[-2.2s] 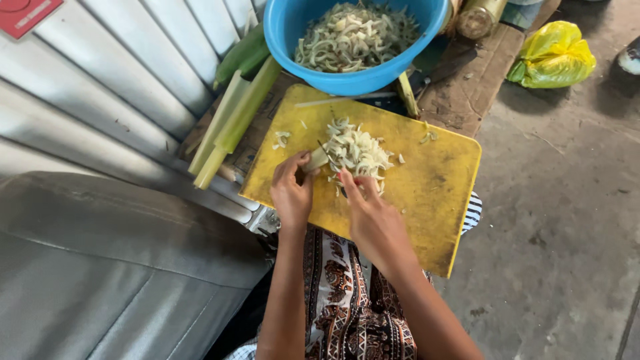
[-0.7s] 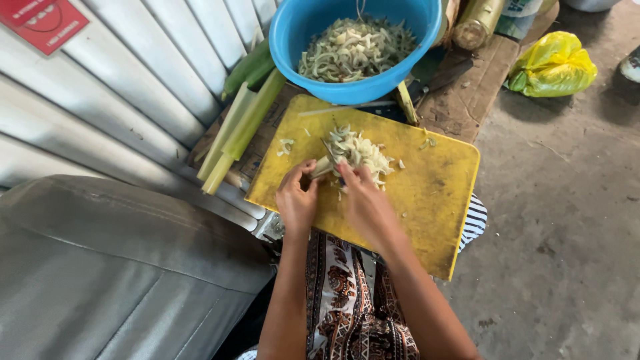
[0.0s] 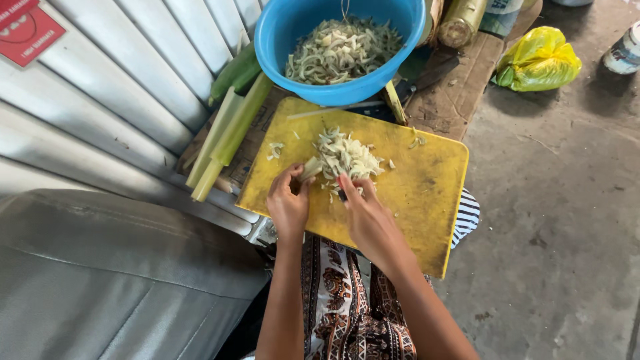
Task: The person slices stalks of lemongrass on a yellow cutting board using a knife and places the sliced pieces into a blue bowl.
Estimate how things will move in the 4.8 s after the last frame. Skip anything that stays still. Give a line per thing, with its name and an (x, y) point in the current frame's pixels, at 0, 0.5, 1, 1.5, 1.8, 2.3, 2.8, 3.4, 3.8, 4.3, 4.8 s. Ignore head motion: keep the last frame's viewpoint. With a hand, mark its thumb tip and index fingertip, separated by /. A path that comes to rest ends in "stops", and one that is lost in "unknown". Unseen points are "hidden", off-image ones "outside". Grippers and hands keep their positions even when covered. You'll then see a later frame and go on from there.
small knife with red and black handle: (337, 177) (320, 166) (334, 187) (322, 168) (330, 191) (334, 185) (327, 177) (315, 167) (329, 185) (328, 185) (316, 163)
left hand: (310, 179)/(299, 170) (307, 179)/(298, 170) (309, 174)/(297, 168) (308, 174)/(299, 168) (307, 169)/(298, 165) (308, 171)/(297, 168) (308, 170)/(296, 169) (302, 173)/(293, 169) (303, 169)/(294, 164) (310, 172)/(294, 160) (307, 173)/(294, 162)
right hand: (355, 209)/(344, 179) (339, 201)/(332, 168) (349, 215)/(342, 181) (339, 203)/(332, 171) (356, 230)/(341, 193) (346, 212)/(340, 180) (340, 207)/(336, 176) (333, 206)/(320, 167) (344, 214)/(336, 186) (353, 225)/(339, 190) (340, 200)/(325, 167)

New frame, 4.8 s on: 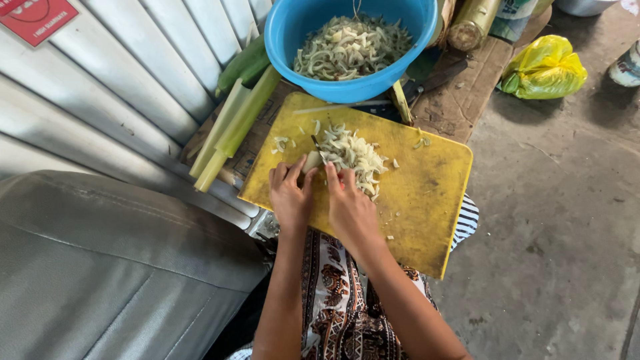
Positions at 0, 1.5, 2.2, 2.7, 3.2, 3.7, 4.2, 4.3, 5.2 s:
small knife with red and black handle: (324, 160) (329, 164) (322, 159) (336, 181) (331, 167) (321, 156) (335, 178) (334, 182) (341, 188)
right hand: (346, 197)/(333, 164) (346, 196)/(333, 163) (338, 194)/(331, 164) (350, 213)/(343, 180) (344, 200)/(341, 167) (337, 188)/(328, 154) (352, 212)/(344, 178) (350, 210)/(340, 177) (357, 219)/(349, 188)

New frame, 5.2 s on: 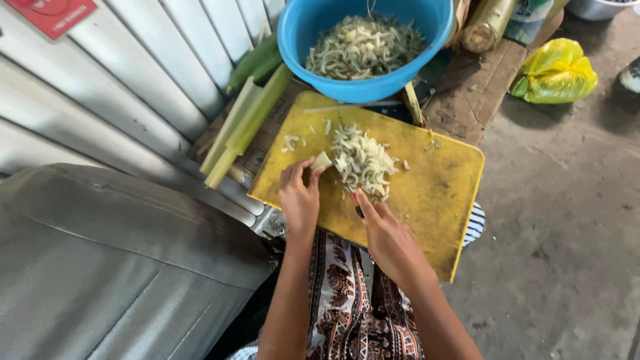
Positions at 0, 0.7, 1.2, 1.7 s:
small knife with red and black handle: (353, 190) (347, 181) (348, 186) (339, 173)
right hand: (368, 222)/(361, 191) (368, 214)/(356, 182) (371, 225)/(360, 190) (360, 214)/(347, 178)

